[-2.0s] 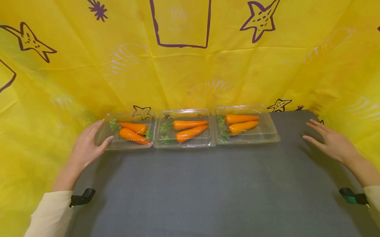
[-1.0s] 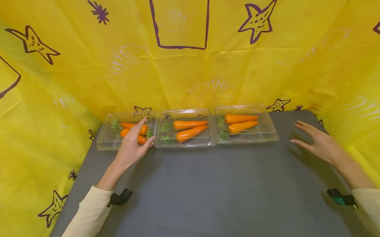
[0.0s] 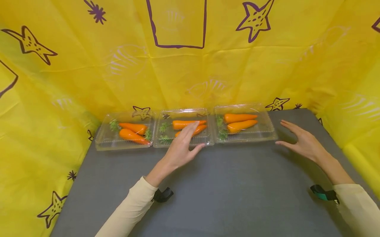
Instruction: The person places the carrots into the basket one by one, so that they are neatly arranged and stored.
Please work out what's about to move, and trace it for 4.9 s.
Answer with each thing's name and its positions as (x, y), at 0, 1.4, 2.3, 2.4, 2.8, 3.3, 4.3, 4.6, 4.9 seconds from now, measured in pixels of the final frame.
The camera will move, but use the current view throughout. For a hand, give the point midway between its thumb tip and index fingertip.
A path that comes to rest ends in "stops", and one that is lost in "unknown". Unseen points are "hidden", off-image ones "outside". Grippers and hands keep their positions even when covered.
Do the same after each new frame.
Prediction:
clear plastic clamshell box: (245, 124) (245, 124) (249, 128) (249, 127) (250, 127) (255, 129) (253, 128) stops
left hand: (201, 133) (227, 140) (230, 142) (230, 141) (229, 136) (229, 139) (226, 140) stops
right hand: (279, 133) (270, 134) (279, 140) (279, 140) (280, 141) (288, 145) (284, 140) stops

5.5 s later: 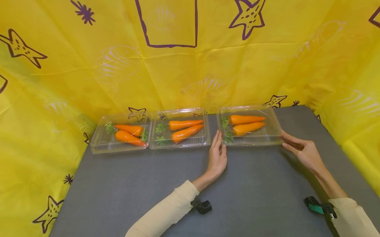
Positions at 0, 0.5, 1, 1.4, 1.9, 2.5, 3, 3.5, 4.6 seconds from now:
left hand: (221, 138) (220, 138) (223, 140) (222, 137) (227, 135) (227, 135) (228, 135) (227, 134) (225, 133)
right hand: (281, 139) (283, 141) (286, 139) (283, 137) (278, 134) (278, 133) (276, 133) (276, 132) (279, 130)

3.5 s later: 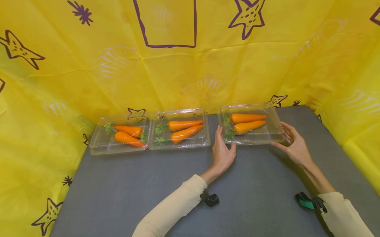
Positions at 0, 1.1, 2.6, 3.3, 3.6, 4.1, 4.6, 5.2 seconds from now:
left hand: (227, 135) (224, 134) (219, 132) (220, 131) unknown
right hand: (276, 132) (279, 130) (285, 135) (292, 136) (296, 126) (280, 119) (284, 89) (285, 88)

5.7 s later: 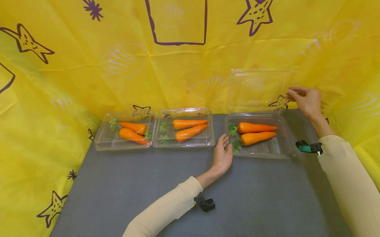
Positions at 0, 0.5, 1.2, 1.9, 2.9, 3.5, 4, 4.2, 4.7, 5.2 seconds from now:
orange carrot with green top: (256, 138) (256, 138) (256, 138) (256, 138) (256, 138) (255, 142) (254, 143) (254, 143) (254, 145) (252, 140)
right hand: (290, 90) (291, 90) (280, 103) (258, 124) (248, 141) (248, 142) (248, 142) (248, 143) (248, 143) (249, 140)

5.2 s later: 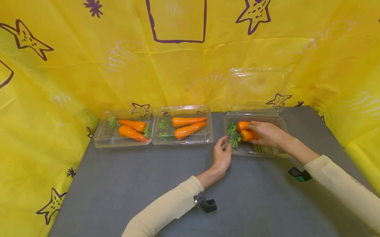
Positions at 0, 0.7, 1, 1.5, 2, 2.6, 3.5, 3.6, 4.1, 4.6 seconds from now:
orange carrot with green top: (251, 135) (259, 127) (262, 125) (276, 116) (290, 116) (299, 125) (287, 136) (287, 136) (288, 136) (290, 136)
right hand: (247, 137) (254, 124) (259, 118) (278, 103) (293, 100) (300, 113) (287, 126) (287, 126) (290, 124) (293, 123)

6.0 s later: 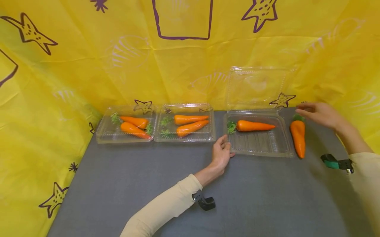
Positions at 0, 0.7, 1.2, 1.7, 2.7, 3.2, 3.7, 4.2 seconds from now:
right hand: (297, 109) (276, 109) (263, 115) (255, 120) (245, 129) (246, 129) (248, 127) (251, 122)

